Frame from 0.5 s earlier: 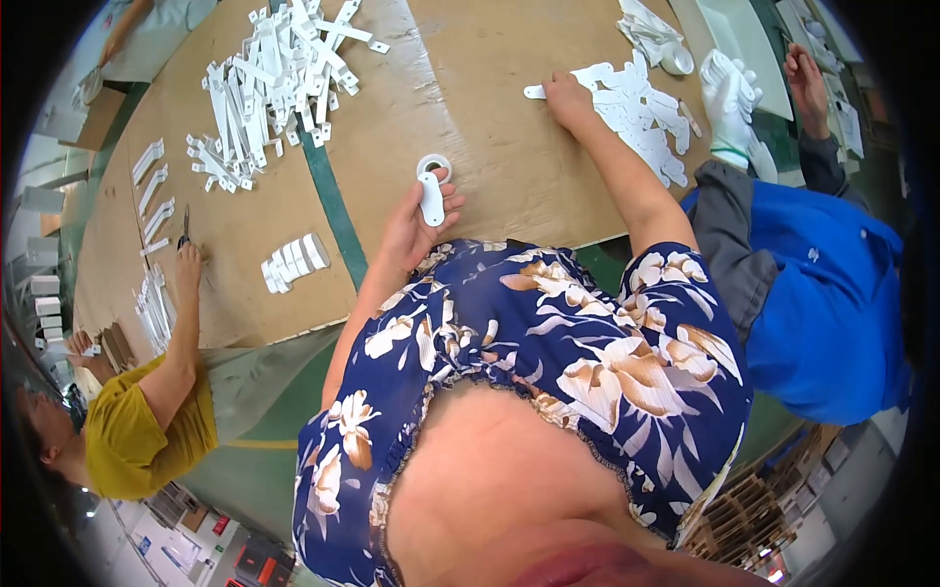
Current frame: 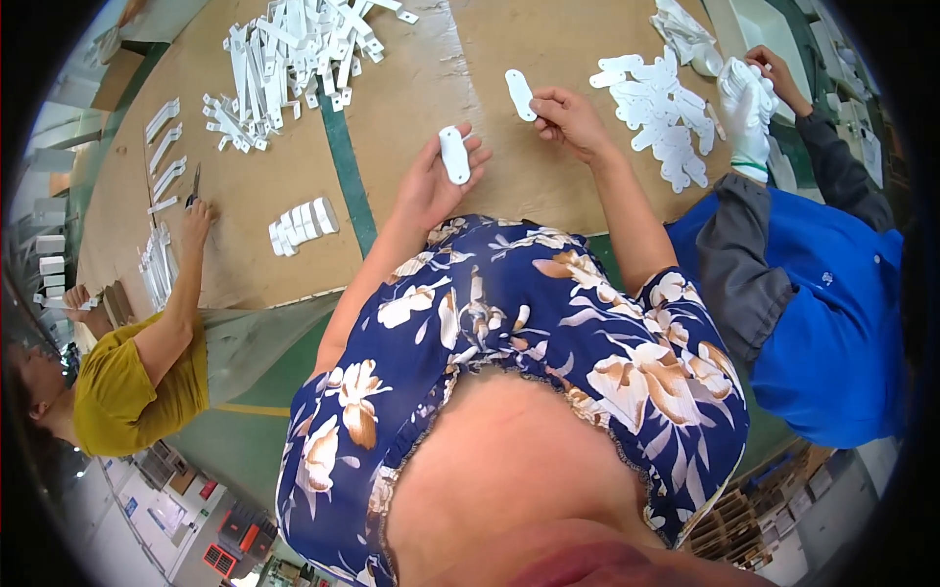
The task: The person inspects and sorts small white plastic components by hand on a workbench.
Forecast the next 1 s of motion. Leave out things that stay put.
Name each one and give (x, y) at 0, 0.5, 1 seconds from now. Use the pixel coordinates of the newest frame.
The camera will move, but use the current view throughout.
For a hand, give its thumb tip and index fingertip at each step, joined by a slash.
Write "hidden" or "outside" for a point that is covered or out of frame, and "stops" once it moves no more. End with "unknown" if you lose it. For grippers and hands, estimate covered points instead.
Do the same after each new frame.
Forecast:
flat white oval plastic plate: (520, 94) (461, 136) (465, 145)
left hand: (437, 138)/(468, 131) (436, 121)/(470, 107) (441, 124)/(460, 109)
right hand: (534, 102)/(527, 98) (491, 150)/(486, 138) (595, 124)/(601, 123)

